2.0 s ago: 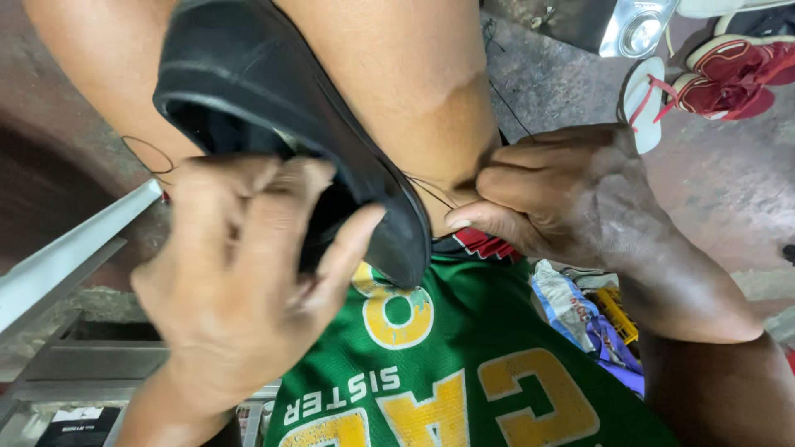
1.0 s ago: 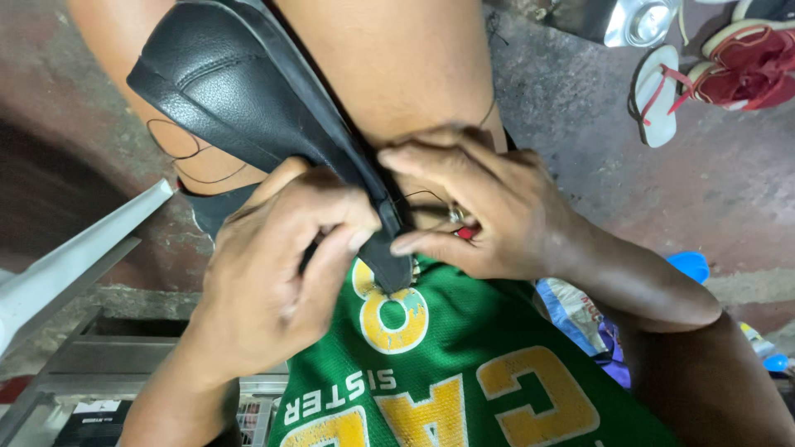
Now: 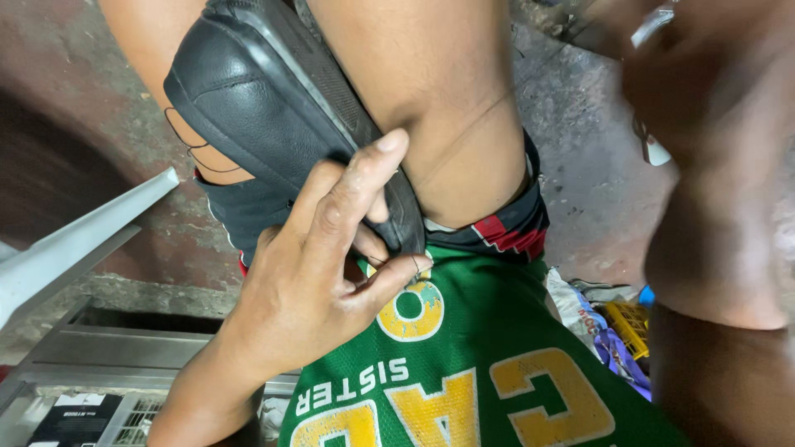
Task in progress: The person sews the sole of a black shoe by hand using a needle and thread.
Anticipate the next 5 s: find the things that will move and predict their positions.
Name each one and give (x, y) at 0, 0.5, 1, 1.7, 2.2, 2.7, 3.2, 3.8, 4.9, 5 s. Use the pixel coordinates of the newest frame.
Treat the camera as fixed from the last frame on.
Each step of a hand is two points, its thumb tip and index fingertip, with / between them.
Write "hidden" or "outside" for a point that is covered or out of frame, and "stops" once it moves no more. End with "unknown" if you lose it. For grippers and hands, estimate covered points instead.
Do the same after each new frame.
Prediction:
black leather shoe: (292, 124) (298, 121) (302, 134) (351, 140) (357, 139) (323, 137) (312, 118) (307, 142) (303, 153) (302, 154)
sewing needle with handle: (651, 25) (422, 237) (451, 219) (462, 216) (466, 217) (453, 213) (447, 205) (464, 217) (440, 162) (435, 158)
black thread: (460, 137) (436, 153) (440, 204) (462, 194) (461, 198) (446, 196) (429, 182) (430, 184) (450, 103) (444, 105)
left hand: (425, 265)/(390, 131) (425, 259)/(400, 138) (296, 210)/(280, 191) (292, 218)/(261, 203) (252, 187)/(233, 184) (305, 225)/(245, 227) (268, 172)/(239, 144) (353, 214)/(347, 190) (352, 235)/(351, 211) (355, 236)/(356, 215)
right hand: (619, 55)/(612, 39) (443, 231)/(430, 186) (397, 276)/(414, 164) (407, 251)/(424, 156) (411, 253)/(428, 160) (400, 251)/(409, 157) (395, 246)/(398, 144) (440, 269)/(441, 134) (435, 176)/(442, 206) (418, 187)/(434, 213)

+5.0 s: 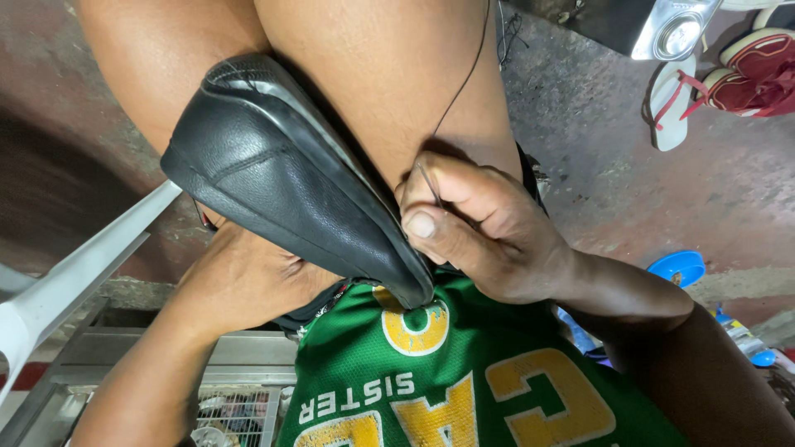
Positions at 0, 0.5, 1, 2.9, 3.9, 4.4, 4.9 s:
black leather shoe: (298, 178) (304, 159) (269, 175) (268, 182) (306, 169) stops
sewing needle with handle: (432, 189) (466, 163) (475, 213) hidden (371, 246) (374, 246) (382, 237)
black thread: (441, 124) (454, 104) (436, 192) (424, 184) stops
left hand: (354, 259)/(355, 236) (360, 292)/(353, 233) (287, 247)/(300, 219) (311, 267)/(306, 218) (352, 242)/(348, 218) (360, 251)/(350, 213) (360, 255)/(353, 225)
right hand: (416, 220)/(433, 243) (435, 189)/(450, 211) (408, 223)/(426, 209) (774, 74)/(756, 75) (417, 259)/(380, 236) (425, 261)/(387, 230) (414, 236)/(391, 229)

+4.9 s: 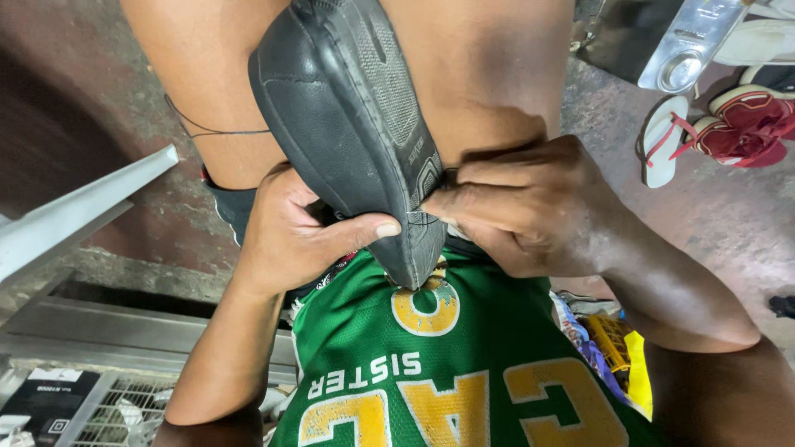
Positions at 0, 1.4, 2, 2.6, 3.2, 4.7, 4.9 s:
black leather shoe: (353, 137) (350, 142) (344, 150) (348, 155) (354, 143) stops
sewing needle with handle: (417, 210) (416, 210) (424, 210) (417, 227) (436, 206) (423, 215) (421, 216)
black thread: (230, 133) (230, 133) (230, 133) (233, 142) (276, 181) (464, 159) (460, 159)
left hand: (390, 227)/(387, 195) (394, 227)/(387, 189) (345, 257)/(367, 211) (398, 254)/(383, 212) (136, 170)/(146, 181) (371, 214)/(375, 197) (375, 214)/(379, 197)
right hand: (448, 213)/(428, 202) (464, 224)/(424, 198) (483, 231)/(434, 213) (486, 258)/(443, 231) (457, 209)/(451, 201) (458, 222)/(426, 201) (456, 220)/(424, 199)

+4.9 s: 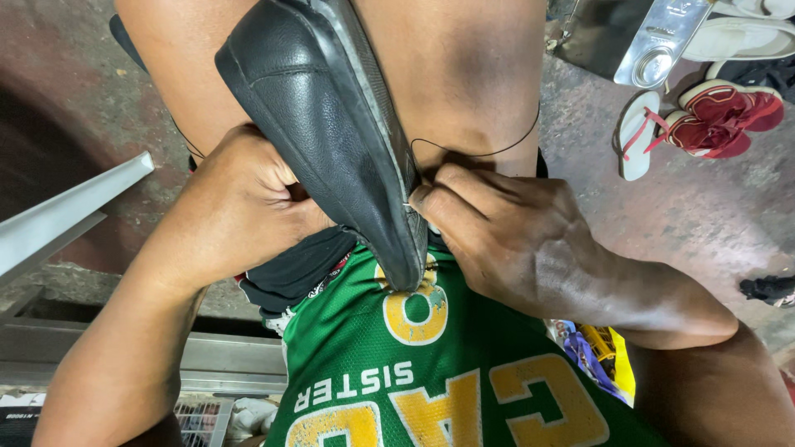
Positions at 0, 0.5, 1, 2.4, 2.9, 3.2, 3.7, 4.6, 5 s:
black leather shoe: (333, 134) (329, 141) (338, 125) (333, 100) (351, 99) (348, 94) (354, 110) (354, 101) (355, 98)
sewing needle with handle: (409, 206) (418, 207) (426, 199) (519, 183) (547, 174) (535, 168) (450, 207) (442, 224) (439, 231)
black thread: (447, 150) (427, 154) (440, 153) (481, 156) (472, 179) (467, 185) (418, 198) (418, 217) (432, 223)
left hand: (362, 206)/(366, 188) (360, 210)/(362, 193) (368, 209)/(359, 188) (467, 205)/(453, 152) (473, 183)/(461, 160) (460, 185)/(444, 166) (333, 179)/(342, 131) (461, 267)/(448, 104) (442, 240)/(440, 133)
right hand: (445, 210)/(412, 189) (419, 222)/(454, 205) (435, 217)/(481, 195) (545, 191)/(540, 173) (500, 182)/(516, 174) (505, 193)/(511, 192) (434, 211)/(445, 200) (666, 120)/(664, 105) (469, 215)/(451, 166)

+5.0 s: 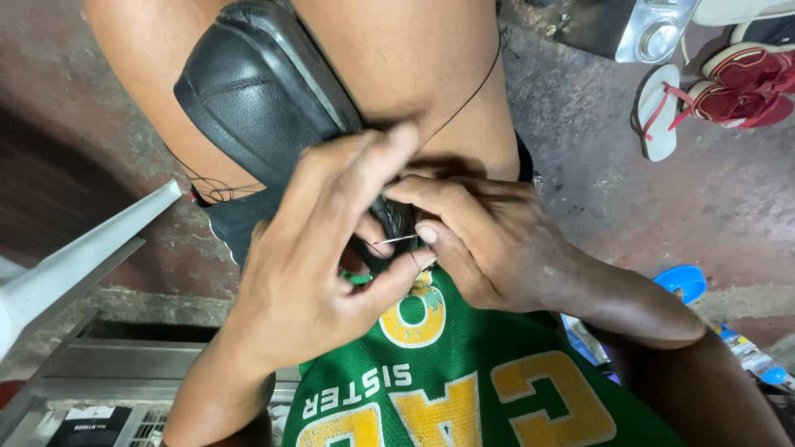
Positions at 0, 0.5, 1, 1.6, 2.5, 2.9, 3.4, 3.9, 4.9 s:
black leather shoe: (292, 124) (306, 145) (303, 149) (297, 138) (300, 149) (294, 149) (297, 150) (306, 158) (311, 166)
sewing needle with handle: (407, 237) (438, 219) (427, 216) (420, 202) (402, 202) (404, 196) (398, 193) (474, 196) (460, 129)
black thread: (404, 230) (410, 197) (408, 204) (403, 189) (401, 210) (396, 206) (398, 204) (419, 205) (473, 78)
left hand: (404, 247)/(372, 147) (259, 216)/(248, 221) (270, 225)/(224, 237) (153, 169)/(129, 180) (65, 163)/(83, 192) (190, 189)/(188, 174) (329, 216)/(284, 210) (307, 223)/(313, 203) (336, 240)/(331, 218)
right hand: (436, 218)/(412, 173) (392, 262)/(395, 162) (373, 249)/(382, 157) (373, 247)/(375, 140) (371, 269)/(386, 167) (370, 264)/(379, 161) (374, 264)/(379, 164) (435, 212)/(453, 212) (431, 159)/(447, 192)

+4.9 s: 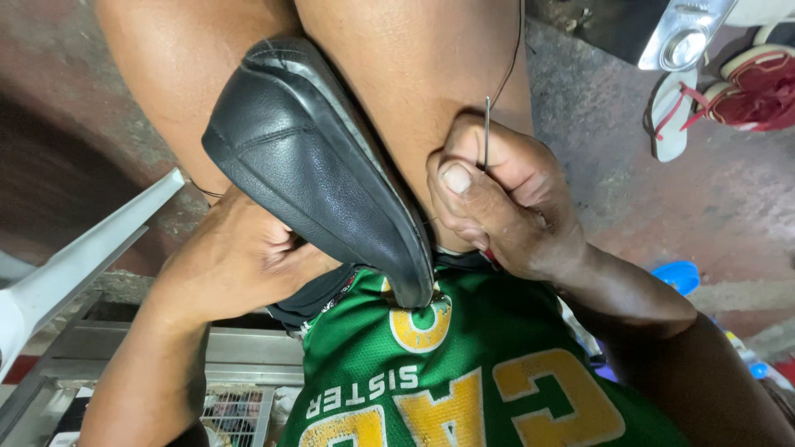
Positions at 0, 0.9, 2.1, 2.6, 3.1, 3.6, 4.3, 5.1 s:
black leather shoe: (325, 171) (279, 166) (294, 165) (304, 161) (305, 163) (307, 167) (304, 165) (301, 157)
sewing needle with handle: (486, 143) (476, 178) (369, 223) (379, 221) (373, 224) (381, 220) (385, 218) (386, 206)
black thread: (501, 89) (395, 98) (395, 98) (395, 98) (395, 98) (395, 98) (395, 98) (393, 80)
left hand: (350, 248)/(344, 225) (301, 248)/(300, 175) (345, 230)/(339, 193) (352, 237)/(345, 200) (354, 237)/(343, 197) (357, 246)/(350, 208) (366, 244)/(346, 209) (201, 191)/(212, 204)
right hand: (455, 174)/(469, 207) (497, 186)/(482, 171) (431, 251)/(382, 219) (410, 228)/(387, 216) (404, 230)/(386, 219) (403, 226)/(390, 214) (426, 228)/(399, 210) (413, 206)/(398, 205)

